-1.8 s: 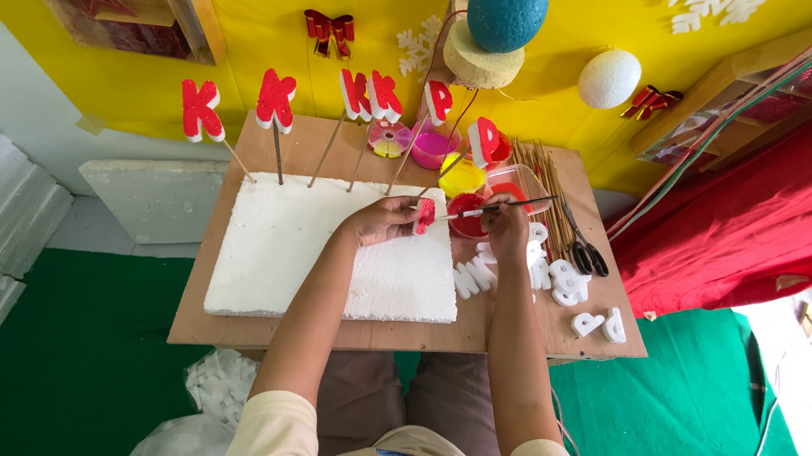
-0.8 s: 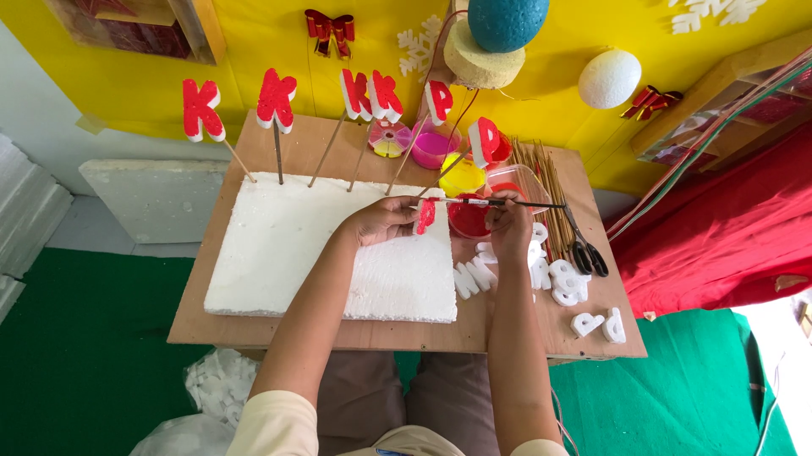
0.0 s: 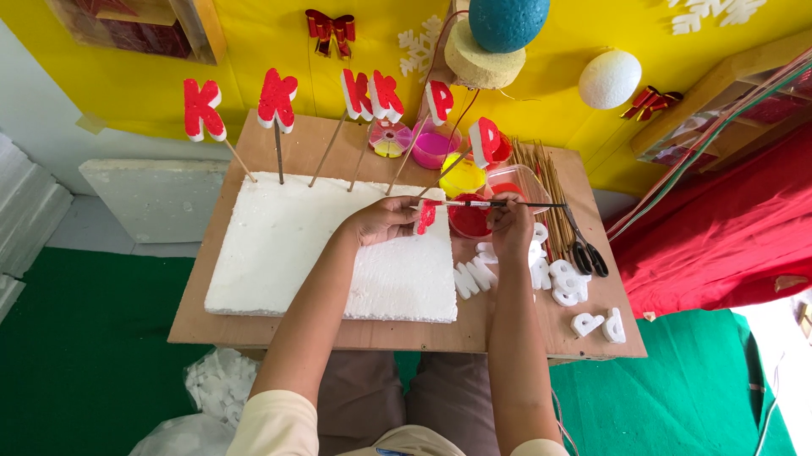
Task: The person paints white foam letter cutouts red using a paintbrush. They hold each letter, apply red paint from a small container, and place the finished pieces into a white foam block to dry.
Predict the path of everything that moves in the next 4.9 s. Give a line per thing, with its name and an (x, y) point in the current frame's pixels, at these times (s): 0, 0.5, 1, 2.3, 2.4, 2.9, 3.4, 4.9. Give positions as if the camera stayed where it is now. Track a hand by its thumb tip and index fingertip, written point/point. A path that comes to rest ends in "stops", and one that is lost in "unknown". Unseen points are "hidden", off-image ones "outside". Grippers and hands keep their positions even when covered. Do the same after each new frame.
right hand: (511, 203)/(500, 196) (513, 204)/(501, 198) (500, 206)/(489, 204) (497, 208)/(485, 205) (496, 209)/(485, 204) (501, 208)/(489, 204) (500, 207)/(488, 204) (512, 204)/(501, 201)

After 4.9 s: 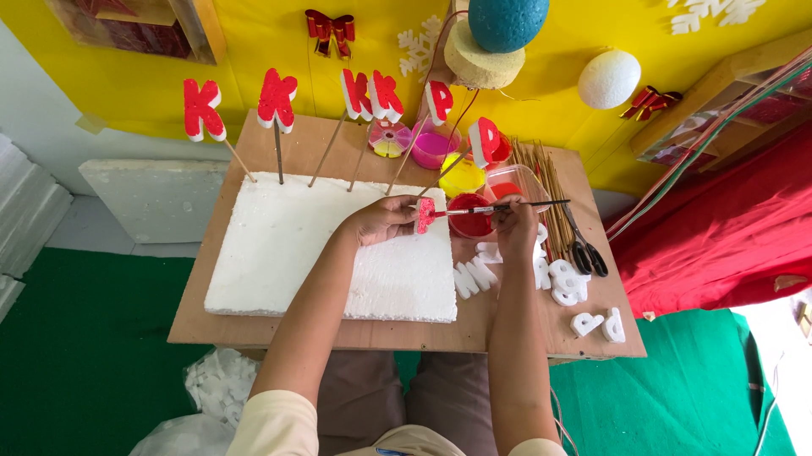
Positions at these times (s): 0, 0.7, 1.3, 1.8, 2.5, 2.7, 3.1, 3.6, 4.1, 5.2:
black-handled paintbrush: (499, 209) (519, 209) (543, 210) (524, 201) stops
right hand: (512, 203)/(501, 201) (531, 205)/(519, 205) (545, 200)/(533, 207) (526, 188)/(521, 197) (526, 191)/(542, 185) (543, 193)/(549, 182) (528, 192)/(519, 189) (536, 194)/(520, 195) (548, 197)/(527, 197) (541, 195)/(526, 199)

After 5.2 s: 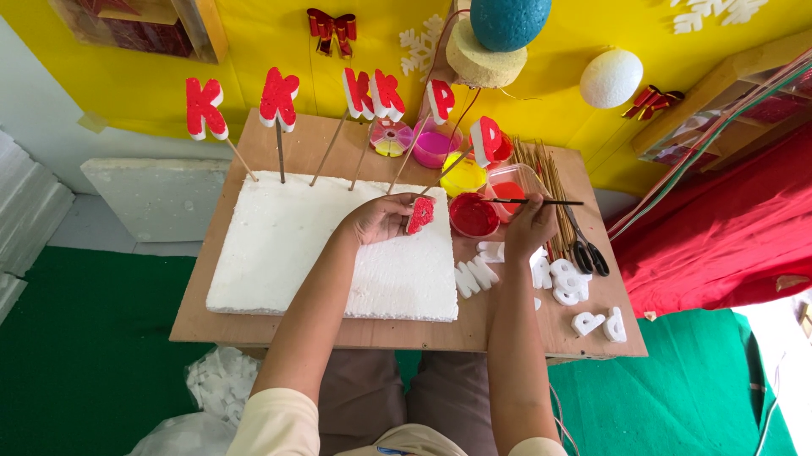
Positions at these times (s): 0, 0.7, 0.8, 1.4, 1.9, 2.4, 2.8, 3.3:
black-handled paintbrush: (528, 201) (526, 207) (544, 210) (503, 205) (499, 205) (499, 204) (505, 201) (505, 200)
right hand: (543, 194)/(528, 198) (538, 204)/(524, 204) (566, 207)/(538, 212) (536, 191)/(517, 198) stops

